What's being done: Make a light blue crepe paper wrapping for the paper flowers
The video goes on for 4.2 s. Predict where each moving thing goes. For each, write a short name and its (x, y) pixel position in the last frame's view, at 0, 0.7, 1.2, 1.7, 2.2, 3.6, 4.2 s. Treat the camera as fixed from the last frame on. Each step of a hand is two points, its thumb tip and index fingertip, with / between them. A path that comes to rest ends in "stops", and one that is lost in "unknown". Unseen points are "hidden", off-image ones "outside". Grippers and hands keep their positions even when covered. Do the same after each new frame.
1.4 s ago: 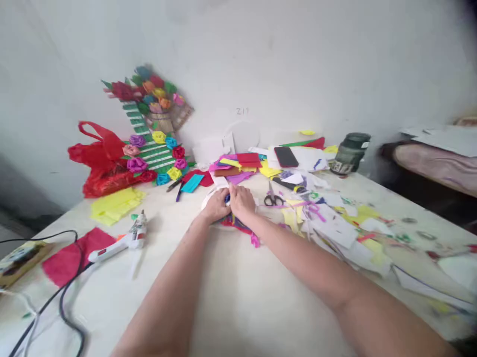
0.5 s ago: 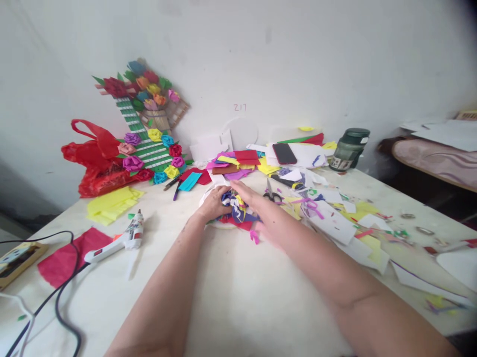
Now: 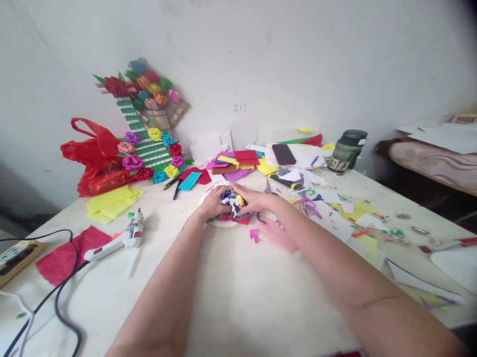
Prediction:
purple crepe paper strip: (309, 207) (309, 207) (309, 207) (309, 207) hidden (212, 178) (221, 161)
right hand: (239, 218)/(231, 184) (238, 209)/(230, 183) (231, 189)/(227, 181) unknown

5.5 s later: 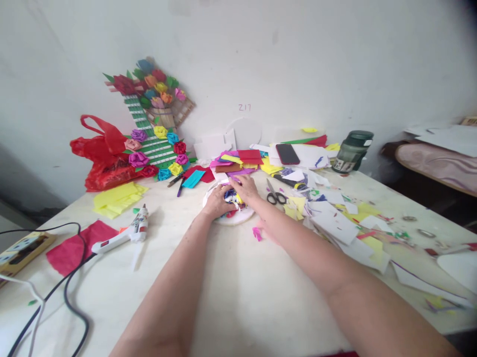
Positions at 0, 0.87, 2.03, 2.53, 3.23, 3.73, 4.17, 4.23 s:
left hand: (236, 206)/(234, 188) (237, 207)/(235, 188) (231, 195)/(232, 186) (231, 194)/(231, 186) (230, 193)/(231, 186) (229, 186)/(233, 186) (227, 188)/(229, 181) (227, 188)/(230, 179)

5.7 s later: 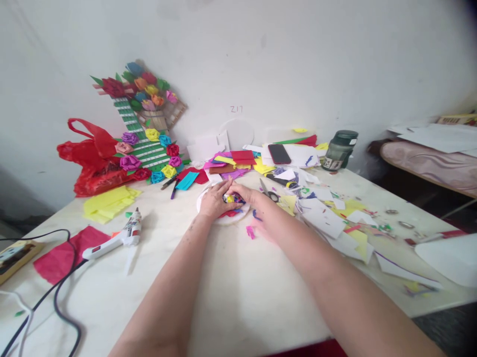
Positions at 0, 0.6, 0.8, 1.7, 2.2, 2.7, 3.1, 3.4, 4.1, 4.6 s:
left hand: (238, 204)/(232, 182) (235, 203)/(231, 188) (234, 204)/(231, 189) (234, 207)/(230, 189) (231, 199)/(219, 175) (229, 194)/(223, 179) (225, 191)/(225, 186) (224, 192)/(227, 184) (226, 192)/(230, 189) (226, 193)/(230, 190)
right hand: (227, 191)/(221, 187) (226, 179)/(223, 182) (225, 179)/(223, 184) (222, 180)/(221, 182) (221, 186)/(218, 185) unknown

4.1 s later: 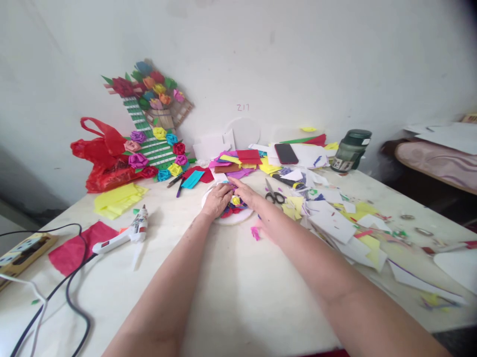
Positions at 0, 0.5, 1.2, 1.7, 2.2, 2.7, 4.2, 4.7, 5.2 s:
right hand: (235, 194)/(226, 178) (237, 192)/(233, 189) (231, 191)/(230, 193) (232, 190)/(230, 182) (237, 178)/(236, 178) (223, 181)/(223, 180) (231, 185)/(228, 185) unknown

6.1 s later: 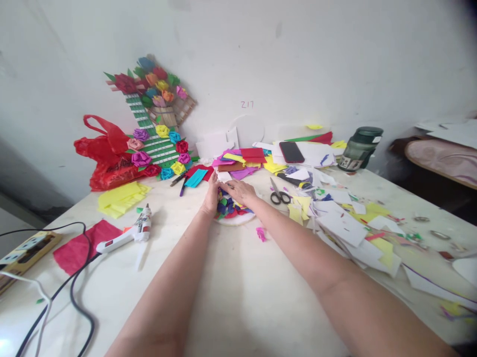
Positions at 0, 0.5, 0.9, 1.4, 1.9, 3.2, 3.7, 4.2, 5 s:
left hand: (217, 181)/(217, 168) (217, 180)/(220, 173) (225, 187)/(218, 178) (216, 179)/(219, 181) (231, 181)/(232, 179) (234, 184)/(235, 184) stops
right hand: (220, 186)/(225, 186) (220, 192)/(226, 188) (222, 191)/(227, 188) (222, 189)/(227, 188) (227, 186)/(226, 181) (238, 172)/(232, 177) (226, 170)/(224, 175) unknown

